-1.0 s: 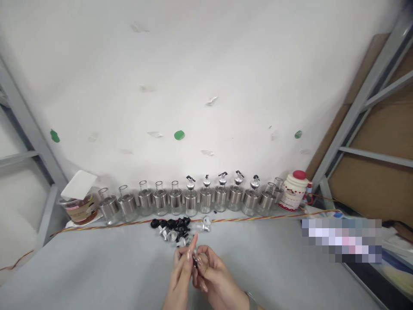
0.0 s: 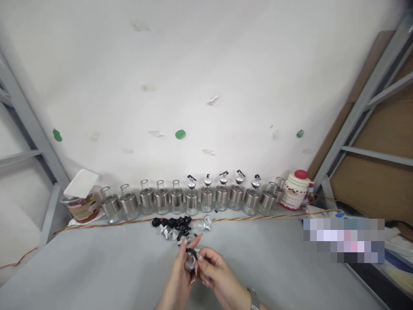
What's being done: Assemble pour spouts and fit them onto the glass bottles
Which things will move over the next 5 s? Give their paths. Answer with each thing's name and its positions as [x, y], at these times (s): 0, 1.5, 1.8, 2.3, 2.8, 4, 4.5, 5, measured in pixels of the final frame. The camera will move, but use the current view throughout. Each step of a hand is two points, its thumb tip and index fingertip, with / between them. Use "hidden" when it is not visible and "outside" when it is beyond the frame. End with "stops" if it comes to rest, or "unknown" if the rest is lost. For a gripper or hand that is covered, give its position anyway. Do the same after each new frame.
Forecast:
silver pour spout with black lever: [190, 260] [194, 263] [195, 266] [194, 266] [192, 265] [191, 267] [193, 260] [243, 192]
left hand: [185, 240]/[200, 237] [190, 250]/[204, 244] [191, 251]/[204, 247] [192, 253]/[206, 251] [189, 247]/[203, 247] [189, 243]/[204, 258] unknown
right hand: [199, 257]/[199, 267] [199, 265]/[202, 271] [198, 267]/[200, 275] [199, 264]/[199, 276] [200, 260]/[199, 274] [195, 265]/[204, 265] [194, 270]/[196, 248] [248, 191]/[246, 191]

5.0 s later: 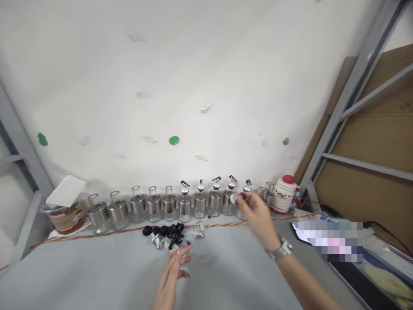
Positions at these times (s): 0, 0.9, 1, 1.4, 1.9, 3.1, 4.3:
silver pour spout with black lever: [235, 198] [263, 186] stops
silver pour spout body: hidden hidden hidden hidden hidden [162, 252] [170, 242]
black stopper with silver collar: [201, 229] [201, 229] [201, 229] [201, 229] [201, 229] [202, 222] [195, 242]
left hand: [178, 249]/[190, 247] [186, 258]/[195, 258] [185, 258]/[195, 259] [186, 255]/[194, 257] [185, 255]/[194, 257] [172, 244]/[173, 234] [167, 240]/[168, 234]
right hand: [239, 197]/[238, 197] [262, 182]/[262, 184] [262, 182]/[261, 184] [262, 183]/[259, 184] [272, 191]/[272, 185] [205, 227]/[199, 222] [192, 248]/[193, 235]

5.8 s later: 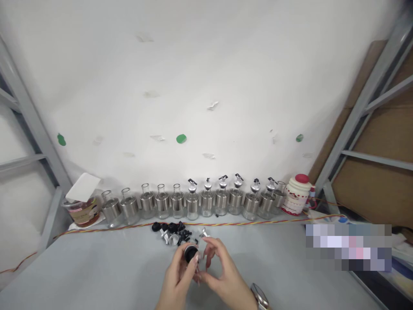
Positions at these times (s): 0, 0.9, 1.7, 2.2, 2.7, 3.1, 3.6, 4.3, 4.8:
silver pour spout body: [192, 261] hidden [200, 263] [198, 269] [202, 281] [203, 269] [202, 274] [203, 253] [200, 264]
black stopper with silver collar: [191, 254] [200, 262] [202, 258] [207, 266] [208, 280] [211, 265] [208, 275] [204, 260] [203, 271]
left hand: [195, 257]/[195, 247] [197, 261]/[201, 250] [204, 267]/[201, 245] [208, 273]/[207, 264] [209, 294]/[212, 279] [206, 278]/[206, 259] [206, 265]/[203, 283] [195, 260]/[193, 258] [204, 279]/[204, 266]
right hand: [201, 272]/[204, 240] [207, 254]/[197, 260] [206, 247]/[199, 261] [208, 262]/[209, 266] [208, 266]/[206, 282] [208, 248]/[213, 269] [210, 260]/[209, 281] [208, 249]/[202, 256] [208, 276]/[201, 262]

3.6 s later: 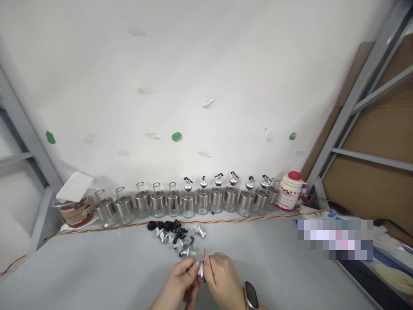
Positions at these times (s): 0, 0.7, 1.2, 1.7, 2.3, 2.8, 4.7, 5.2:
silver pour spout body: [197, 270] [199, 249] [195, 261] [194, 260] [191, 253] [189, 248] hidden [189, 246]
black stopper with silver collar: [203, 271] [199, 256] [198, 267] [198, 267] [196, 271] [191, 260] hidden [189, 255]
left hand: [201, 262]/[198, 279] [190, 257]/[188, 255] [199, 275]/[199, 263] [196, 262]/[199, 272] [194, 267]/[199, 271] [190, 263]/[190, 256] unknown
right hand: [205, 257]/[204, 277] [203, 246]/[197, 253] [202, 272]/[196, 258] [203, 261]/[194, 258] [203, 262]/[195, 268] [206, 269]/[198, 253] [212, 212]/[213, 212] [211, 215]/[214, 221]

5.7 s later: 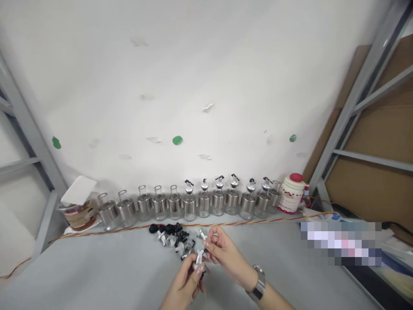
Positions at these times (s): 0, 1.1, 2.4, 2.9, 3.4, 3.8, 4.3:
silver pour spout body: [201, 257] [189, 245] [181, 241] [170, 240] [190, 252] [194, 257] [194, 266]
black stopper with silver collar: [198, 268] [186, 258] [182, 247] [172, 247] [184, 260] hidden hidden
small black spout tip: [205, 250] [191, 238] hidden hidden [196, 245] [199, 254] hidden
black spout lever: hidden [194, 243] [194, 243] [194, 244] [203, 244] [198, 259] [198, 266]
left hand: [202, 265]/[206, 267] [184, 246]/[197, 254] [181, 239]/[181, 243] [174, 236]/[175, 234] [196, 258]/[195, 254] [197, 270]/[198, 257] [196, 270]/[200, 264]
right hand: [206, 241]/[211, 240] [198, 264]/[203, 256] [204, 238]/[198, 238] [201, 246]/[198, 246] [208, 242]/[208, 248] [205, 255]/[210, 251] [205, 259]/[213, 252]

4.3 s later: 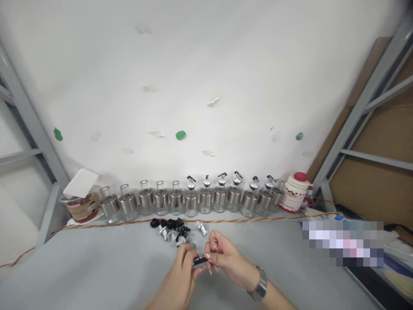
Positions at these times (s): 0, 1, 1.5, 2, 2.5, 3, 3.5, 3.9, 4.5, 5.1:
silver pour spout body: [196, 261] [196, 263] [197, 267] [199, 260] [200, 253] [277, 189] [282, 175] [282, 175] [279, 177] [279, 178]
black stopper with silver collar: hidden hidden hidden hidden [195, 261] [248, 211] [281, 180] [281, 179] [278, 181] [278, 182]
black spout lever: [200, 261] [199, 259] [199, 262] [201, 252] [203, 243] [279, 182] [286, 171] [285, 171] [282, 171] [282, 172]
left hand: [197, 265]/[202, 260] [195, 255]/[198, 268] [193, 256]/[197, 258] unknown
right hand: [207, 255]/[215, 248] [202, 253]/[205, 240] [204, 260]/[198, 248] [211, 237]/[204, 239] [202, 245]/[205, 254] [274, 185]/[271, 189] [283, 172]/[284, 176] [281, 171]/[284, 175] [278, 173]/[280, 173] [278, 174]/[280, 175]

